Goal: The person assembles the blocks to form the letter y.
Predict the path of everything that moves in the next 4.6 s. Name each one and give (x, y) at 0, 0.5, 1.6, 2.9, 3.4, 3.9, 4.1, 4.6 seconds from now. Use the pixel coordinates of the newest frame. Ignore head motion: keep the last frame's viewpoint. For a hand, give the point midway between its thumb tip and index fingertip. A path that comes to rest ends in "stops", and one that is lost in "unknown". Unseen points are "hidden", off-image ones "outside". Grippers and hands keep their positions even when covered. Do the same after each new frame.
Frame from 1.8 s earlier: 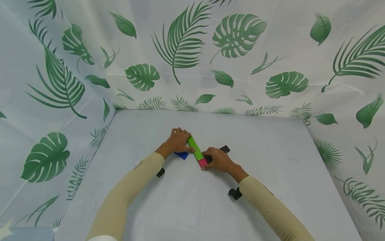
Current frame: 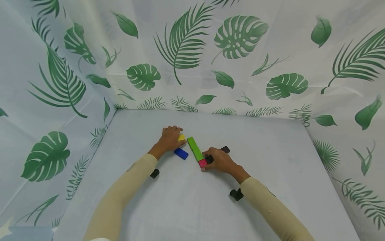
yellow block: (182, 138) (180, 138) (181, 143) (192, 164) stops
left hand: (191, 135) (184, 138) (186, 144) (198, 166) (199, 168) stops
right hand: (208, 161) (212, 160) (224, 154) (228, 152) stops

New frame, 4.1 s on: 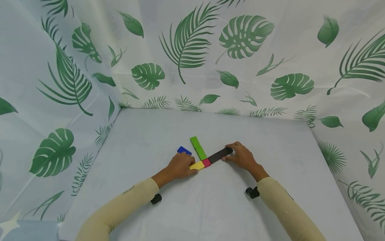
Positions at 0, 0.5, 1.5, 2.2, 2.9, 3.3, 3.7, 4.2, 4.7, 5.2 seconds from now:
blue block: (185, 151) (185, 151) (185, 151) (185, 151) (185, 153) (185, 154) (184, 156) stops
left hand: (202, 168) (203, 168) (198, 157) (191, 154) (188, 153) (188, 155) (188, 157) (187, 158) stops

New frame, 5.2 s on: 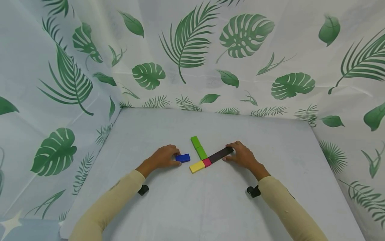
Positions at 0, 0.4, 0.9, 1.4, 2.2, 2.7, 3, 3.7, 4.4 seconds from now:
blue block: (183, 158) (182, 159) (180, 162) (179, 166) (180, 169) (182, 171) stops
left hand: (187, 160) (186, 161) (184, 165) (183, 168) (184, 172) (186, 174) stops

